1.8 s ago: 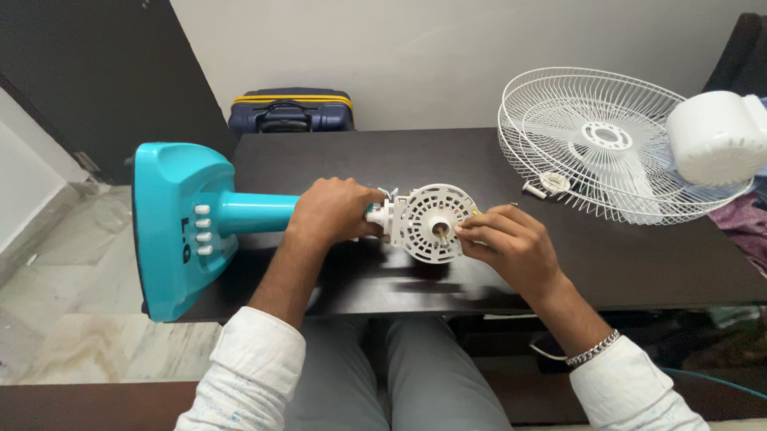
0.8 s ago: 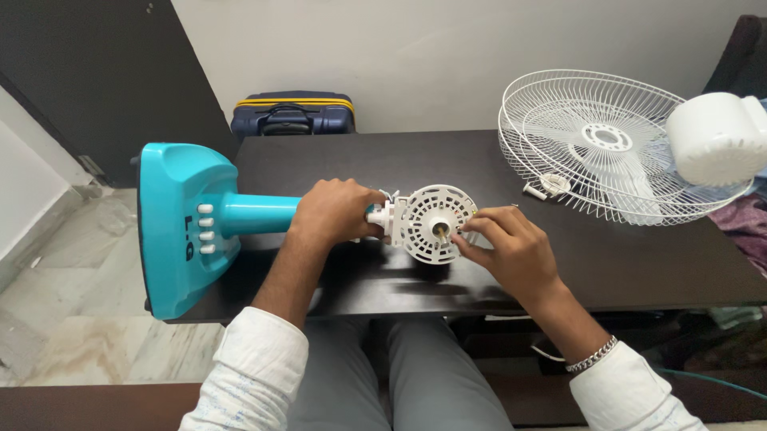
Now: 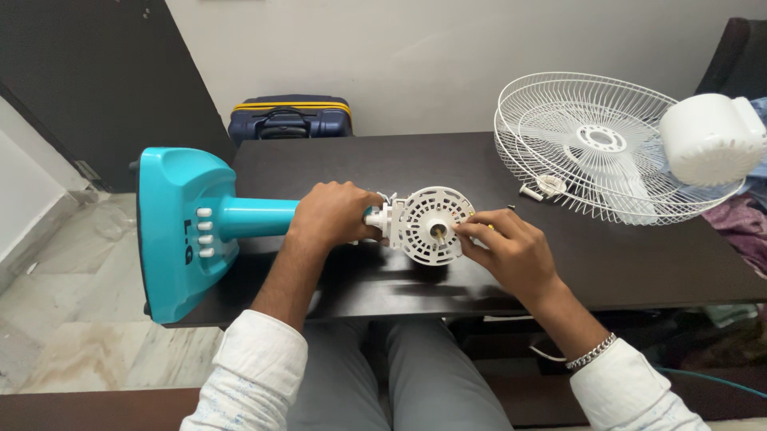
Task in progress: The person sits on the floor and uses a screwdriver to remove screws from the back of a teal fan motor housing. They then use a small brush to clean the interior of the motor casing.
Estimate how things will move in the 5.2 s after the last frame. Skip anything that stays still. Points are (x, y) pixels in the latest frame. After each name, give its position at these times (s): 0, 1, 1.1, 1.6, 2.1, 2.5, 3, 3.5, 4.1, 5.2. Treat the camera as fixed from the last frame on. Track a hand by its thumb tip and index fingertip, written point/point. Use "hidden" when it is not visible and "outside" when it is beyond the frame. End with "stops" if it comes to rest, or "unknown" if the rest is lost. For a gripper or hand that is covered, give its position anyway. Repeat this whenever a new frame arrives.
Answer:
small metal screw: (512, 207) (512, 207) (512, 207) (512, 207) (512, 207) (512, 207) hidden hidden (504, 208) (411, 224)
right hand: (460, 236)/(460, 227) (457, 236)/(461, 227) (454, 235)/(466, 229) (455, 235)/(462, 227) (529, 182)/(530, 174) (522, 209)/(516, 194) (531, 216)/(521, 213) (524, 233)/(536, 226) (506, 218)/(509, 207) (416, 229)/(421, 223)

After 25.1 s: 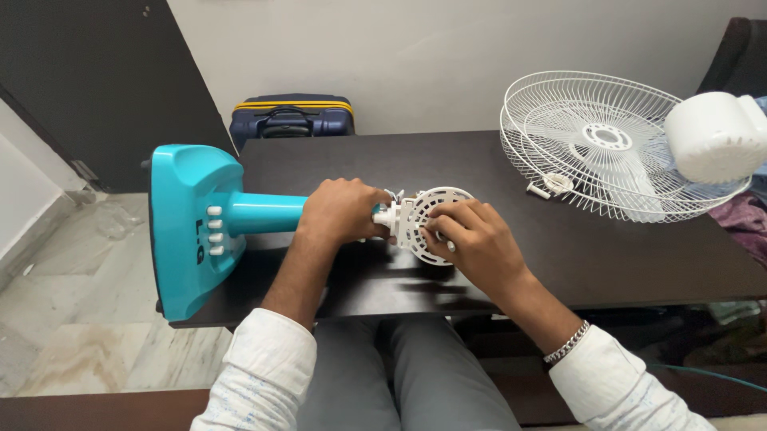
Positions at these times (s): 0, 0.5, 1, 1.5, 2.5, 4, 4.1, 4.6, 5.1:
left hand: (390, 241)/(390, 203) (390, 241)/(388, 204) (388, 240)/(388, 204) (396, 235)/(389, 205) (388, 236)/(392, 208) (394, 241)/(385, 210) (394, 244)/(386, 211) (395, 245)/(388, 210) (398, 254)/(407, 180)
right hand: (425, 235)/(437, 231) (427, 238)/(435, 229) (427, 233)/(436, 227) (430, 228)/(440, 214) (432, 225)/(439, 218) (433, 223)/(440, 218) (432, 222)/(441, 219) (433, 223)/(442, 217) (427, 234)/(438, 221)

